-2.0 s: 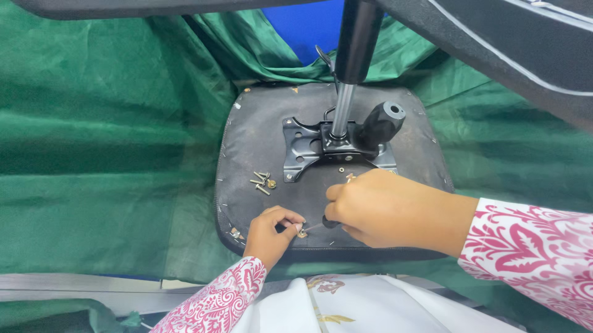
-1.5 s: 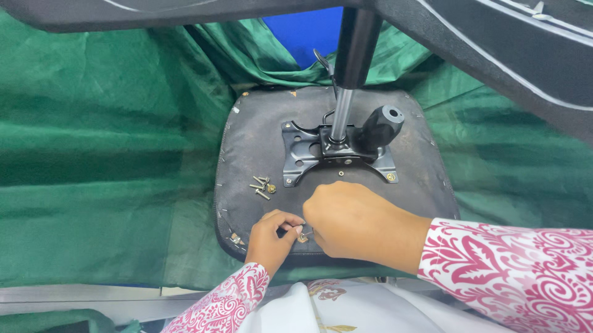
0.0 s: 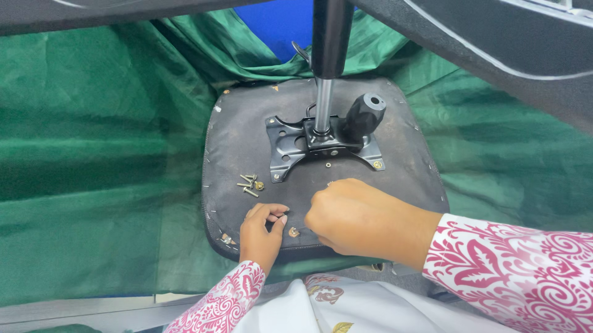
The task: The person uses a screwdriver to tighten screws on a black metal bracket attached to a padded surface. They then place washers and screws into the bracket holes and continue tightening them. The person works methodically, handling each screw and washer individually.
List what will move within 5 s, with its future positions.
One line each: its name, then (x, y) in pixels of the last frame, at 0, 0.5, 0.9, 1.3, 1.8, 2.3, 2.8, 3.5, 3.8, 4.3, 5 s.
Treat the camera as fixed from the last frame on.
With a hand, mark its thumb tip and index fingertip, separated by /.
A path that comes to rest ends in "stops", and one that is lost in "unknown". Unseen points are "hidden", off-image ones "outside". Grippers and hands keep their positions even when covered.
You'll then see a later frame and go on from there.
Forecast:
black-handled screwdriver: hidden (310, 228) (306, 224) (304, 222) (301, 225) (297, 220) (303, 227) (304, 219) (305, 219) (301, 226) (305, 224)
right hand: (328, 236)/(335, 230) (318, 226)/(326, 227) (331, 223)/(328, 219) (311, 220)/(310, 209) (322, 229)/(306, 216) (310, 225)/(302, 220) (306, 239)/(306, 217) (320, 226)/(319, 211) (312, 220)/(315, 208) (319, 234)/(318, 218) (311, 230)/(317, 214)

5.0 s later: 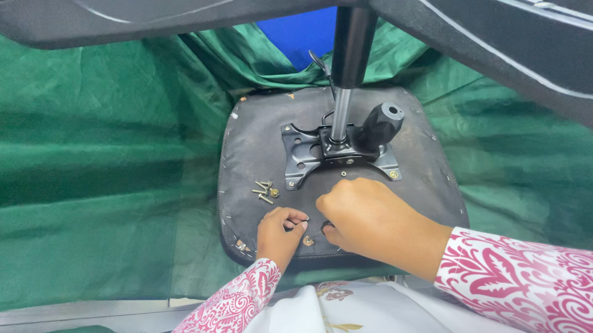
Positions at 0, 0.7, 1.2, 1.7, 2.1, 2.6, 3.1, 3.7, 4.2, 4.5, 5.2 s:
black-handled screwdriver: (327, 227) (392, 206) (399, 203) (385, 188) (393, 178) stops
brass washer: (273, 192) (273, 192) (277, 192) (281, 191) (312, 186) (359, 177) (373, 185) hidden hidden hidden hidden
metal screw: (270, 190) (270, 190) hidden hidden hidden (355, 173) (372, 182) (363, 193) (369, 198) (370, 201) (373, 198)
left hand: (304, 226)/(303, 220) (312, 220)/(310, 220) (290, 202)/(282, 183) (287, 199)/(279, 189) (283, 193)/(282, 189) (359, 181)/(346, 169) (373, 191)/(374, 171) (367, 199)/(370, 183) (374, 208)/(377, 196) (374, 209)/(379, 192) (377, 202)/(380, 196)
right hand: (331, 233)/(337, 218) (405, 208)/(400, 207) (415, 224)/(415, 205) (390, 209)/(391, 192) (391, 222)/(387, 209) (376, 188)/(362, 184) (384, 186)/(375, 182) (374, 191)/(366, 191) (377, 199)/(371, 198) (380, 200)/(372, 200) (383, 200)/(376, 200)

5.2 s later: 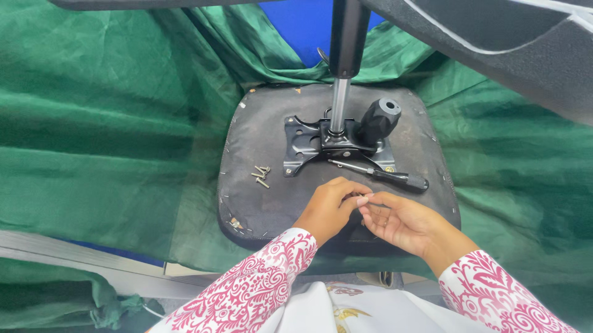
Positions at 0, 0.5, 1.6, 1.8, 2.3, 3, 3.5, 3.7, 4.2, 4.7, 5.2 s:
brass washer: hidden hidden hidden (339, 193) (343, 190) (329, 179) stops
metal screw: (361, 195) hidden hidden (387, 214) (382, 222) (376, 232) hidden hidden hidden hidden hidden
left hand: (362, 199)/(367, 194) (358, 185)/(365, 182) (353, 193)/(353, 190) (341, 187)/(340, 189) (351, 199)/(347, 187) (374, 229)/(359, 210) (369, 231)/(356, 209) (359, 223)/(357, 206) (357, 219)/(355, 208) (359, 219)/(359, 213) (355, 215)/(361, 211)
right hand: (372, 199)/(367, 199) (367, 191)/(370, 188) (374, 198)/(377, 188) (384, 221)/(383, 213) (383, 247)/(381, 242) (374, 243)/(380, 230) (378, 232)/(371, 225) (370, 234)/(370, 226) (368, 233)/(368, 224) (368, 230)/(372, 224) (364, 218)/(376, 222)

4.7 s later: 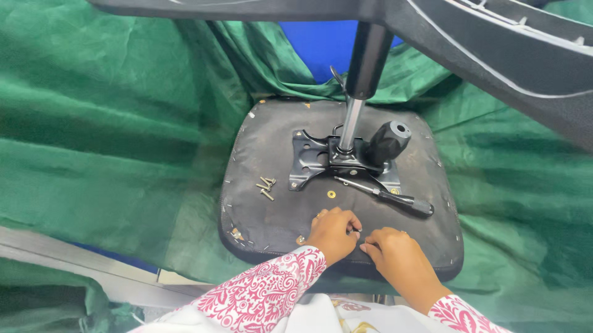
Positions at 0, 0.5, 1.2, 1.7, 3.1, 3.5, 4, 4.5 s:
left hand: (356, 235)/(356, 229) (352, 232)/(358, 228) (365, 250)/(361, 234) (365, 251)/(361, 239) (364, 255)/(362, 233) (364, 257)/(361, 235) (365, 258)/(362, 235) (370, 258)/(365, 238)
right hand: (365, 247)/(369, 241) (361, 234)/(373, 239) (365, 243)/(367, 240) (362, 238)/(376, 237) (365, 249)/(365, 244) (364, 244)/(377, 245) (369, 245)/(377, 247) (365, 244)/(382, 252)

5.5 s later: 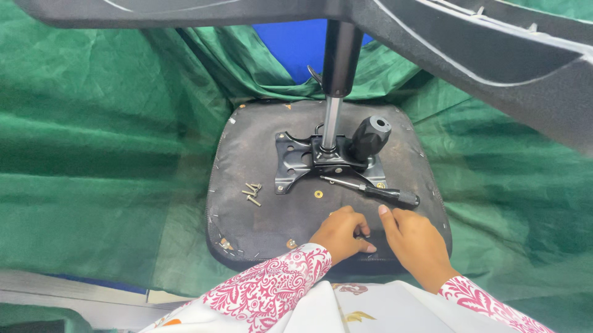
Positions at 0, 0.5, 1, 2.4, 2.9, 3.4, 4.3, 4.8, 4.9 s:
black-handled screwdriver: (372, 191) (372, 191) (372, 191) (372, 197) (413, 190) (391, 218) (381, 208) (388, 218) (389, 219)
left hand: (371, 251)/(363, 235) (360, 251)/(354, 231) (366, 248)/(355, 239) (365, 244)/(366, 235) (367, 249)/(362, 238) (362, 243)/(361, 236) (366, 242)/(365, 237) (365, 237)/(364, 235) (364, 237)/(363, 235)
right hand: (384, 210)/(396, 232) (371, 239)/(366, 233) (360, 235)/(368, 240) (393, 212)/(405, 200) (426, 180)/(439, 168) (396, 204)/(411, 194) (389, 207)/(388, 172) (374, 232)/(372, 205) (372, 235)/(368, 210)

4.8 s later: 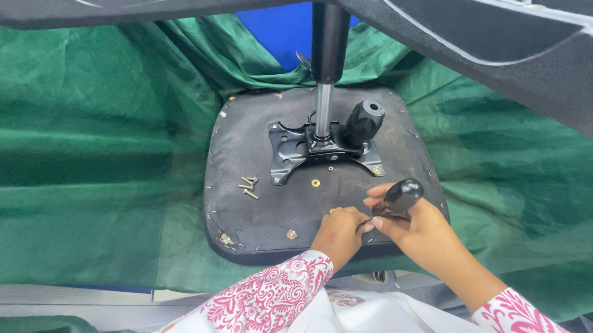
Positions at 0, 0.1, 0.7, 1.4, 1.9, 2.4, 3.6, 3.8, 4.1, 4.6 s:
black-handled screwdriver: (389, 206) (390, 207) (370, 203) (392, 204) (376, 187) (365, 190) (369, 185) (372, 189) (365, 181) (367, 180)
left hand: (368, 226)/(367, 225) (367, 227)/(366, 225) (361, 224)/(361, 217) (370, 237)/(372, 187) (384, 200)/(373, 158) (394, 198)/(360, 141) (376, 201)/(371, 155) (385, 206)/(368, 158) (371, 192)/(364, 160) (371, 186)/(365, 146)
right hand: (376, 221)/(373, 194) (375, 224)/(369, 199) (357, 220)/(367, 209) (370, 222)/(376, 215) (370, 221)/(374, 207) (367, 224)/(373, 222) (369, 227)/(370, 221) (371, 225)/(378, 228) (362, 225)/(363, 210) (367, 223)/(368, 208)

